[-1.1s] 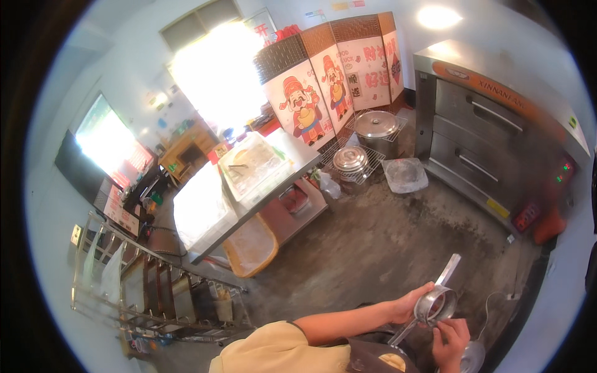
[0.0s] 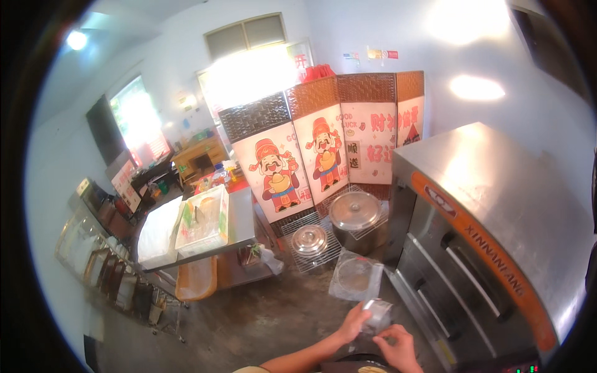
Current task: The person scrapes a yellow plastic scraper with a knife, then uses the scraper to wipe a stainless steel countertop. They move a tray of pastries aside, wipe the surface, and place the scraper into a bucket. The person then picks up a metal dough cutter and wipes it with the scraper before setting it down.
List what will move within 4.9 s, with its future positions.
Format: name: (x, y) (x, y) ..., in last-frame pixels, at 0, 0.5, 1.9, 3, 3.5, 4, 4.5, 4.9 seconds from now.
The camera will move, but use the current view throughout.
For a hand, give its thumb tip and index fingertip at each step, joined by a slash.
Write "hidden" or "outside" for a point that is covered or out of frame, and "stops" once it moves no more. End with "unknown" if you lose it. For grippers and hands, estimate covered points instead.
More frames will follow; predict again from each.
round metal dough cutter with flat handles: (375, 315) (387, 310) (296, 342) (219, 348) (170, 336) (125, 354) outside (100, 372)
left hand: (368, 311)/(377, 300) (368, 313)/(371, 300) (304, 353)/(283, 328) (228, 360)/(207, 341) (165, 341)/(166, 338) (129, 366)/(130, 349) outside/(113, 368) unknown
right hand: (376, 341)/(381, 338) (404, 328)/(406, 323) (314, 354)/(318, 354) (229, 348)/(234, 352) (169, 320)/(170, 322) (115, 343)/(110, 342) (103, 372)/(101, 372) unknown

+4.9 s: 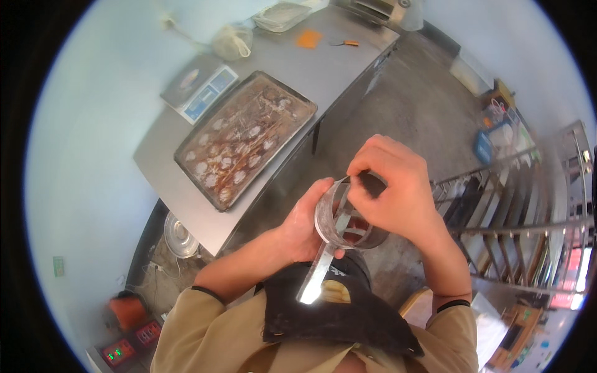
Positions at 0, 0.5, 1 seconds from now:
round metal dough cutter with flat handles: (349, 215) (394, 109) (391, 38)
left hand: (328, 175)/(364, 206) (368, 86)/(394, 112) (369, 28)/(390, 42)
right hand: (364, 178)/(364, 173) (408, 80)/(410, 74) (399, 24)/(400, 18)

